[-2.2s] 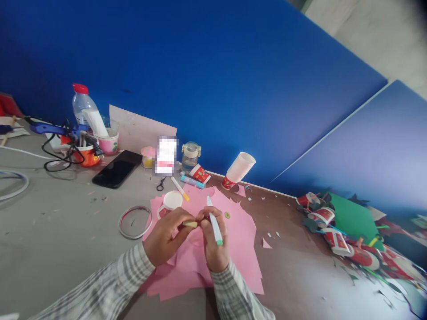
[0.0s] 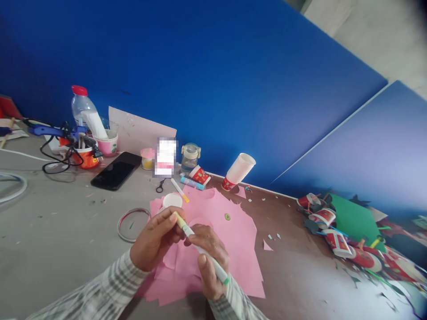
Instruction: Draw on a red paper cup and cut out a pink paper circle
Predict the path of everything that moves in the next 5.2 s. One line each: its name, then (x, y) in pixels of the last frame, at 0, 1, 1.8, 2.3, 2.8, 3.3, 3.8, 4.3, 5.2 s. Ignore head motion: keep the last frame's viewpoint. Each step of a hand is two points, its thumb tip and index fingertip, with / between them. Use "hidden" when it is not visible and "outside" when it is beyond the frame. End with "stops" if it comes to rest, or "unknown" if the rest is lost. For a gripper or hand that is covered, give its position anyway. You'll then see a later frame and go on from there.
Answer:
white marker with green end: (207, 255) (217, 251) (205, 200) stops
pale green marker cap: (180, 221) (204, 219) (210, 192) stops
white marker with yellow end: (178, 188) (178, 188) (177, 185) (188, 182) (162, 215) (166, 215) (160, 205) (191, 249) (200, 252)
yellow marker cap: (186, 199) (186, 199) (196, 191) (199, 187) (183, 235) (178, 245) (210, 212) (212, 221) (218, 233)
left hand: (176, 214)/(182, 216) (154, 216)/(162, 201) (150, 199)/(157, 189) (152, 199)/(157, 190) (176, 223)/(183, 226) (166, 214)/(170, 234) (160, 209)/(170, 220) (195, 246)/(202, 259) (199, 256)/(196, 272)
right hand: (205, 258)/(192, 240) (204, 241)/(197, 230) (181, 196)/(182, 194) (197, 190)/(194, 183) (185, 233)/(176, 243) (178, 250)/(164, 259) (205, 218)/(201, 208) (211, 223)/(207, 221) (213, 237)/(209, 238)

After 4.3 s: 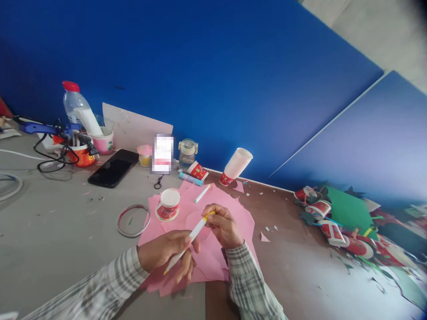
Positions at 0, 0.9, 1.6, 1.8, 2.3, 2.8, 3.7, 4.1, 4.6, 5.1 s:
white marker with yellow end: (188, 241) (197, 244) (195, 236) (198, 236) (226, 206) (211, 218) (202, 241) stops
yellow marker cap: (209, 215) (215, 226) (209, 222) (212, 219) (240, 207) (227, 236) (219, 262) stops
left hand: (193, 239)/(200, 252) (196, 249)/(194, 264) (197, 243)/(192, 257) (198, 241)/(195, 256) (159, 210)/(151, 178) (173, 208)/(170, 191) (170, 210)/(174, 198) stops
right hand: (208, 217)/(204, 215) (211, 230)/(206, 231) (205, 225)/(201, 226) (205, 226)/(200, 226) (234, 202)/(233, 203) (209, 217)/(203, 206) (191, 230)/(186, 222) stops

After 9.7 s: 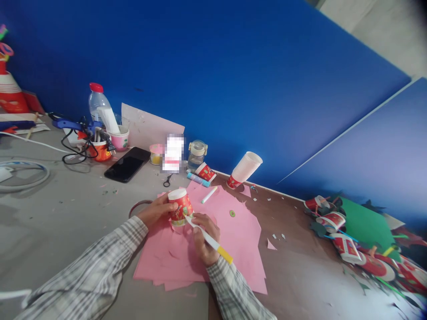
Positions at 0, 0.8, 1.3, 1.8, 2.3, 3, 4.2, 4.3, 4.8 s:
right hand: (197, 228)/(192, 224) (199, 229)/(194, 225) (202, 223)/(196, 218) (200, 221)/(196, 216) (200, 223)/(195, 219) (199, 222)/(195, 217) (199, 225)/(195, 219) (197, 226)/(193, 220) (204, 222)/(203, 213)

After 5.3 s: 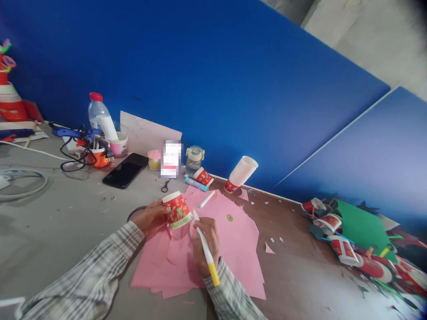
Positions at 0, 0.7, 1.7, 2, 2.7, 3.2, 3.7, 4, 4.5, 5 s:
white marker with yellow end: (205, 246) (201, 254) (199, 254) (199, 252) (198, 244) stops
yellow marker cap: (214, 274) (211, 282) (211, 281) (210, 278) (212, 269) (211, 268) (211, 267) (213, 267) stops
right hand: (196, 233)/(194, 224) (191, 238)/(188, 231) (190, 240)/(186, 233) (189, 237)/(185, 230) (188, 233)/(185, 225) stops

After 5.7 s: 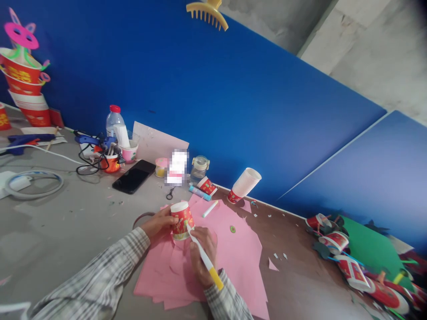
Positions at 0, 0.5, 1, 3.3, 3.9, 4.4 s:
white marker with yellow end: (203, 254) (203, 254) (214, 249) (207, 249) (201, 254) (208, 256)
yellow marker cap: (216, 278) (216, 279) (214, 276) (202, 276) (197, 287) (206, 286)
left hand: (179, 220)/(184, 205) (179, 221)/(185, 207) (179, 219)/(185, 205) (177, 217)/(183, 203) (172, 205)/(180, 200) (176, 207)/(183, 202)
right hand: (193, 242)/(190, 234) (195, 241)/(191, 233) (207, 235)/(207, 223) (199, 237)/(202, 224) (192, 245)/(193, 230) (199, 244)/(203, 228)

